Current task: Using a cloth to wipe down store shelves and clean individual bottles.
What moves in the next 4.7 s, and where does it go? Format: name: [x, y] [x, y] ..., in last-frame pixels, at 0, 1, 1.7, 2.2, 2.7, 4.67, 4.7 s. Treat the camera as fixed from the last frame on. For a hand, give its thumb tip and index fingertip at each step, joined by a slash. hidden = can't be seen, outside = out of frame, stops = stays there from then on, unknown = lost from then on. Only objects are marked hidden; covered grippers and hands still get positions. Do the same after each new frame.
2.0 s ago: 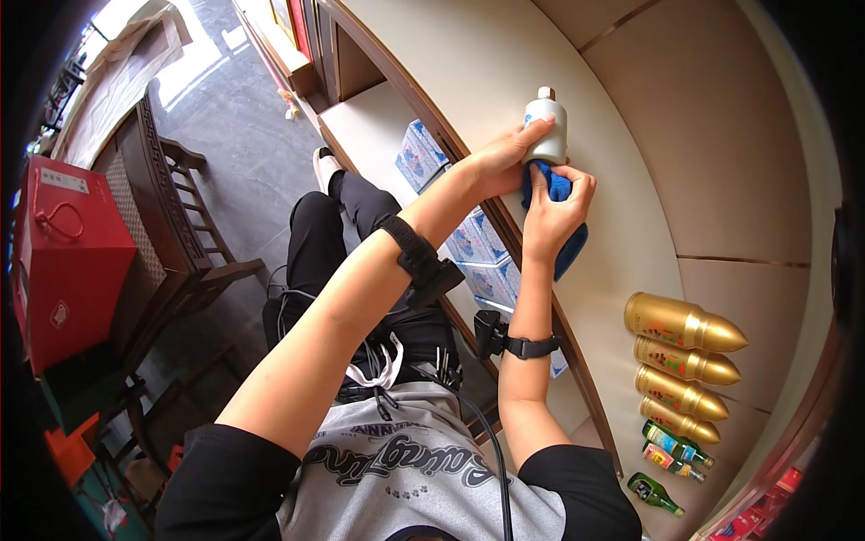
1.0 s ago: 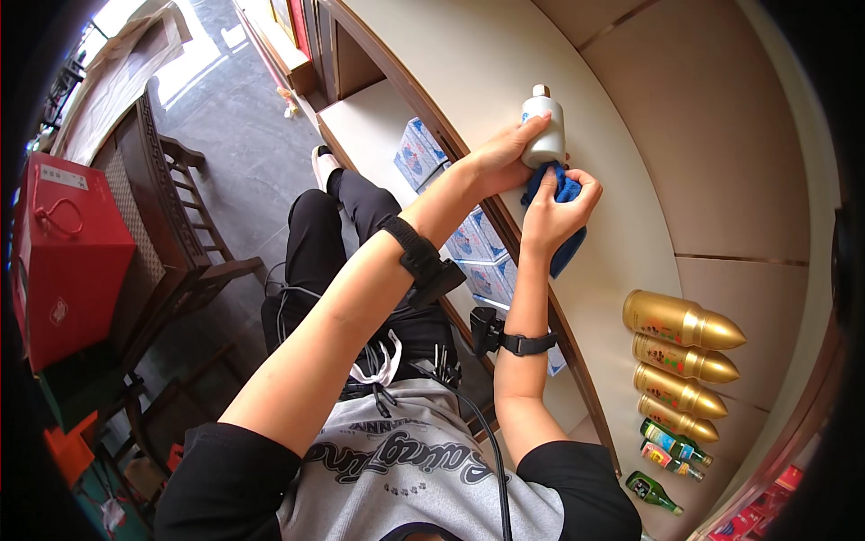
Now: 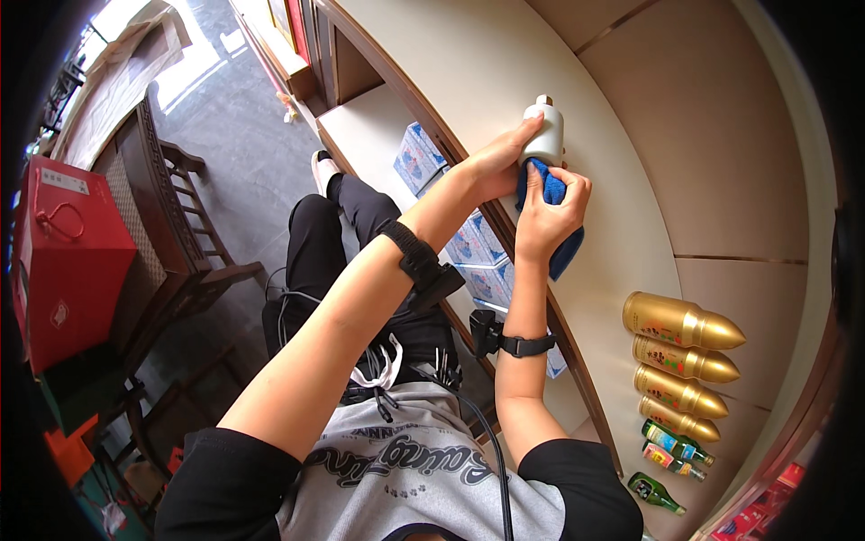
right hand: [532, 166]/[552, 175] [550, 169]/[564, 181] [562, 167]/[574, 182] [545, 164]/[564, 179] [542, 165]/[562, 179] [555, 166]/[570, 182] [566, 169]/[576, 185]

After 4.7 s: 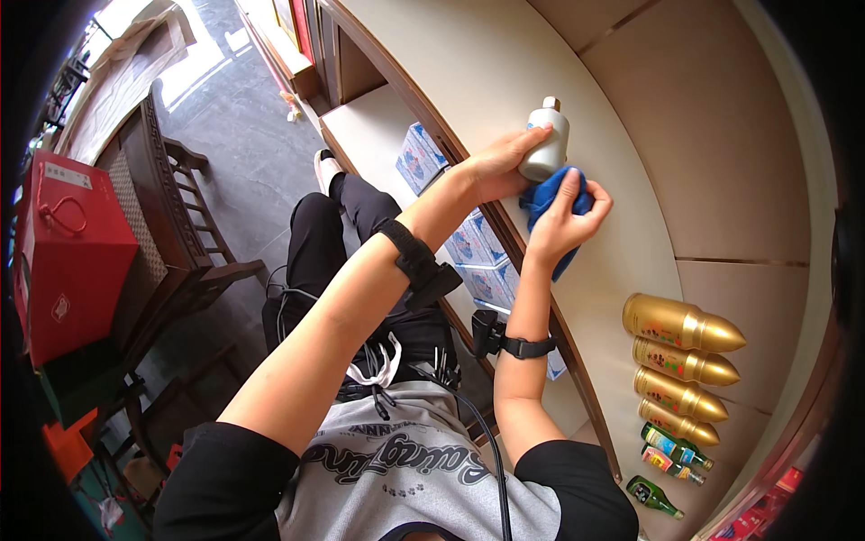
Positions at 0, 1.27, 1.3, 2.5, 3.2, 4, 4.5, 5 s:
white bottle with gold cap: [545, 141] [569, 161] [567, 161] [540, 147] stops
blue cloth: [557, 208] [544, 216] [543, 218] [570, 201] [561, 205] [558, 206] [546, 199] [559, 196]
left hand: [546, 122]/[560, 142] [555, 133]/[569, 158] [551, 127]/[568, 155] [532, 109]/[558, 141] [525, 111]/[556, 139] [531, 115]/[550, 136] [520, 109]/[552, 138] [527, 112]/[554, 136]
right hand: [568, 170]/[578, 186] [538, 184]/[562, 196] [535, 189]/[558, 200] [587, 158]/[594, 159] [580, 165]/[584, 168] [576, 163]/[581, 164] [533, 190]/[538, 178] [575, 144]/[581, 137]

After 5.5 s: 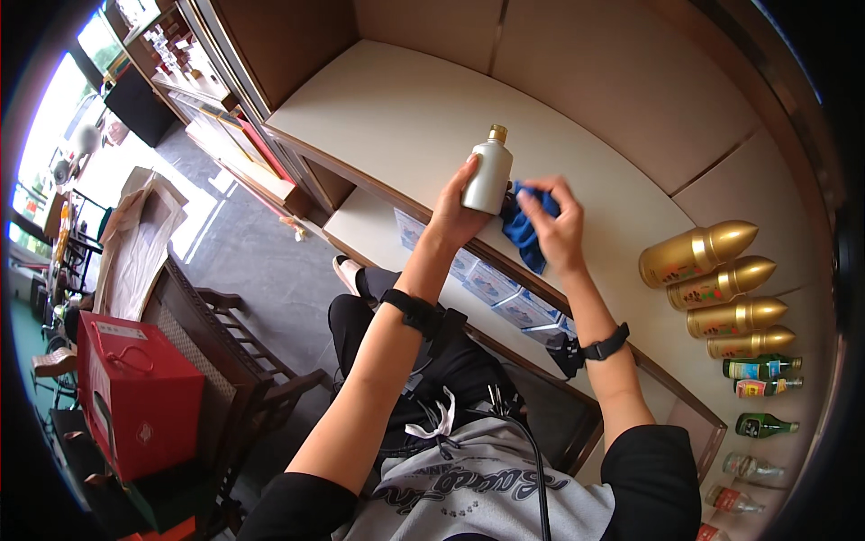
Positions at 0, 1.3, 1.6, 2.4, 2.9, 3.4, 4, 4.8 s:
blue cloth: [528, 223] [524, 215] [524, 228] [523, 224] [518, 216] [535, 207] [519, 228] [523, 224]
right hand: [524, 194]/[526, 188] [501, 175]/[500, 165] [509, 203]/[507, 193] [517, 192]/[518, 183] [497, 174]/[499, 165] [528, 152]/[537, 147] [509, 196]/[516, 189] [520, 191]/[520, 185]

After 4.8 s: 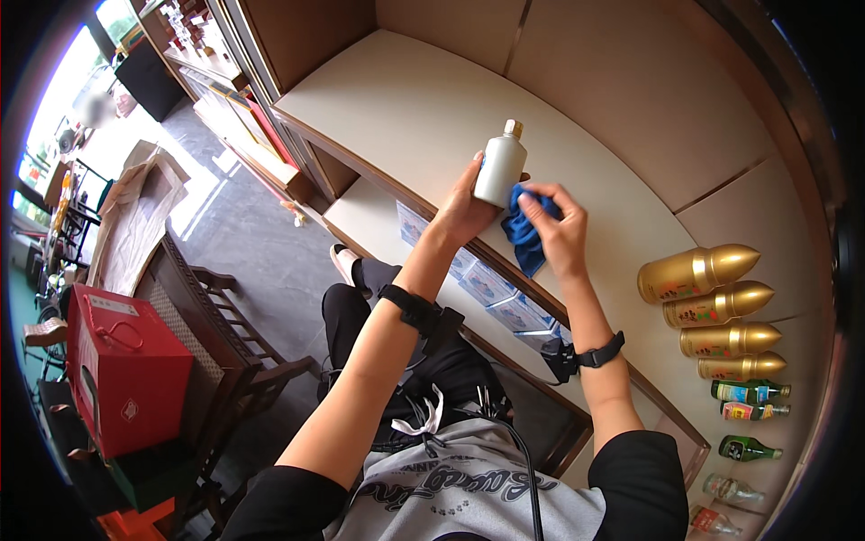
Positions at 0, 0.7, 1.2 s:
blue cloth: [527, 227] [511, 222] [526, 208]
right hand: [527, 195]/[527, 189] [494, 218]/[496, 208] [522, 157]/[525, 152]

